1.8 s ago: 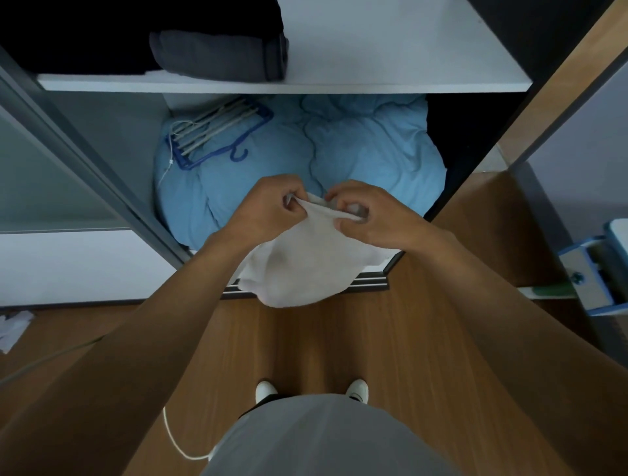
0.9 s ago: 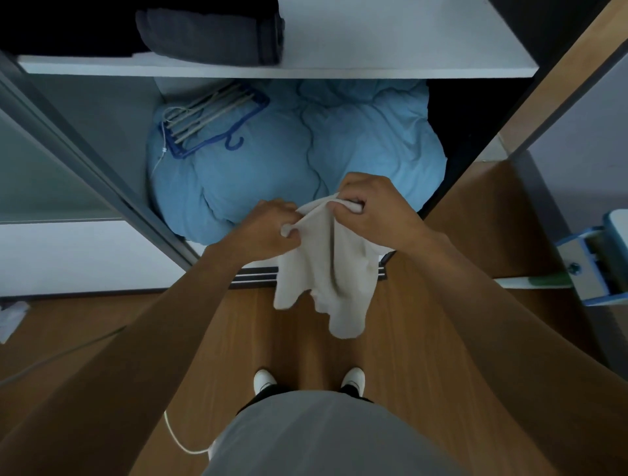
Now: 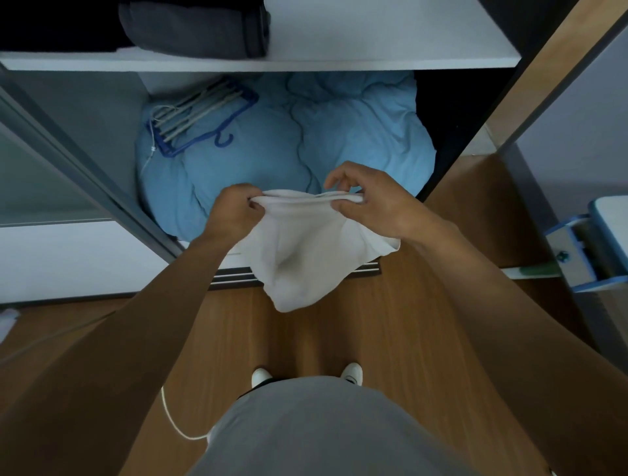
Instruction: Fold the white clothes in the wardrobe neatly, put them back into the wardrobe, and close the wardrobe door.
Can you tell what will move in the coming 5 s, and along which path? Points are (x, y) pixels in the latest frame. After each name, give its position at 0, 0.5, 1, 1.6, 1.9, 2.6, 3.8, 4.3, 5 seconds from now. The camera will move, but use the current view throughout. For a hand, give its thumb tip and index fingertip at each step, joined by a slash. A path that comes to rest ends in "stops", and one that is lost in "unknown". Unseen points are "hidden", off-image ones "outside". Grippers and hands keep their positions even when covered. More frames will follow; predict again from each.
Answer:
white garment: (309, 245) (297, 236) (317, 265) (308, 256) (321, 248) (324, 256) (315, 260) (320, 242) (325, 258)
left hand: (252, 206)/(262, 206) (246, 205)/(258, 189) (248, 210)/(255, 209) (288, 198)/(300, 190) (314, 228)/(312, 228) (289, 197)/(294, 199) (294, 222)/(281, 197) (296, 200)/(305, 189) (305, 244)/(317, 198)
right hand: (332, 203)/(328, 192) (354, 197)/(337, 203) (293, 246)/(310, 234) (312, 213)/(327, 224) (315, 201)/(320, 209) (362, 211)/(339, 229) (339, 219)/(341, 224) (365, 215)/(396, 178) (344, 225)/(347, 237)

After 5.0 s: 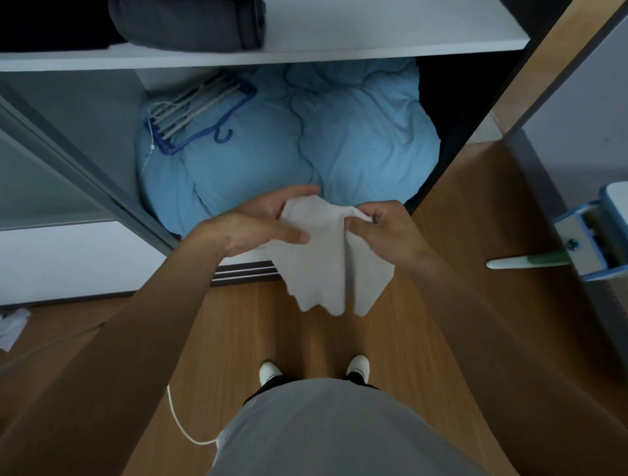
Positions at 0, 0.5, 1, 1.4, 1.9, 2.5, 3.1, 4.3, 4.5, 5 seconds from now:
white garment: (329, 255) (322, 254) (327, 241) (303, 240) (342, 263) (281, 272) (256, 237) outside outside outside
left hand: (307, 241)/(319, 194) (285, 216)/(295, 205) (298, 220)/(296, 207) (267, 177)/(274, 198) (306, 270)/(310, 246) (234, 211)/(255, 225) (205, 206)/(211, 190) outside outside outside
right hand: (347, 221)/(351, 233) (339, 233)/(346, 230) (338, 210)/(355, 222) (342, 211)/(350, 223) (351, 208)/(346, 220) (330, 243)/(323, 240) (308, 194)/(331, 168) outside outside outside

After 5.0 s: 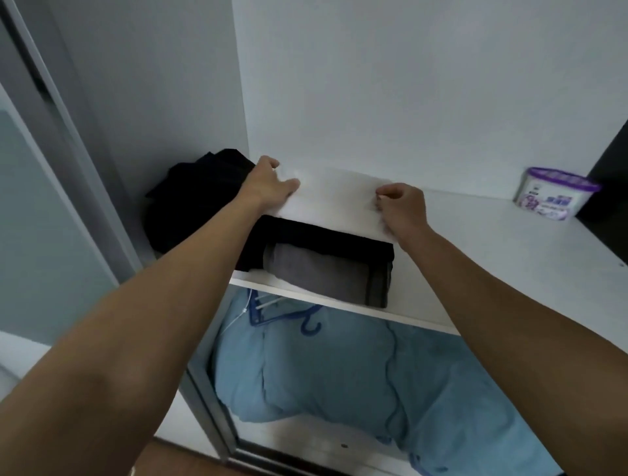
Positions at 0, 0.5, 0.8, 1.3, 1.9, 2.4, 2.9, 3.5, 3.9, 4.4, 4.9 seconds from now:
white garment: (332, 199) (314, 196) (300, 193) (320, 179) (346, 152) (341, 157) (341, 157) (341, 157) hidden hidden hidden
pile of black clothes: (196, 198) (196, 198) (214, 207) (233, 200) (265, 171) (240, 168) (240, 168) (240, 168) hidden hidden hidden
folded gray garment: (327, 275) (327, 275) (327, 275) (319, 254) (338, 208) (335, 209) (335, 209) (335, 209) hidden hidden hidden
folded black garment: (329, 240) (329, 240) (329, 240) (308, 217) (330, 184) (368, 187) (368, 187) (368, 187) (368, 187) hidden hidden
sliding wardrobe door with frosted glass: hidden hidden hidden hidden hidden hidden (90, 142) (138, 215) (211, 239) (325, 272) (437, 305)
left hand: (299, 178)/(279, 167) (290, 180)/(288, 191) (230, 184)/(225, 169) (244, 227)/(243, 178) (278, 203)/(277, 162) (210, 226)/(221, 211) (117, 254)/(114, 244) (191, 255)/(197, 254) (326, 278)/(337, 277) (441, 303)/(476, 271) (502, 303)/(605, 264)
right hand: (382, 199)/(374, 191) (330, 186)/(333, 181) (317, 193)/(324, 182) (315, 245)/(323, 186) (338, 205)/(341, 162) (268, 173)/(263, 171) (105, 151)/(86, 169) (166, 179)/(185, 198) (338, 219)/(338, 210) (585, 259)/(587, 290) outside

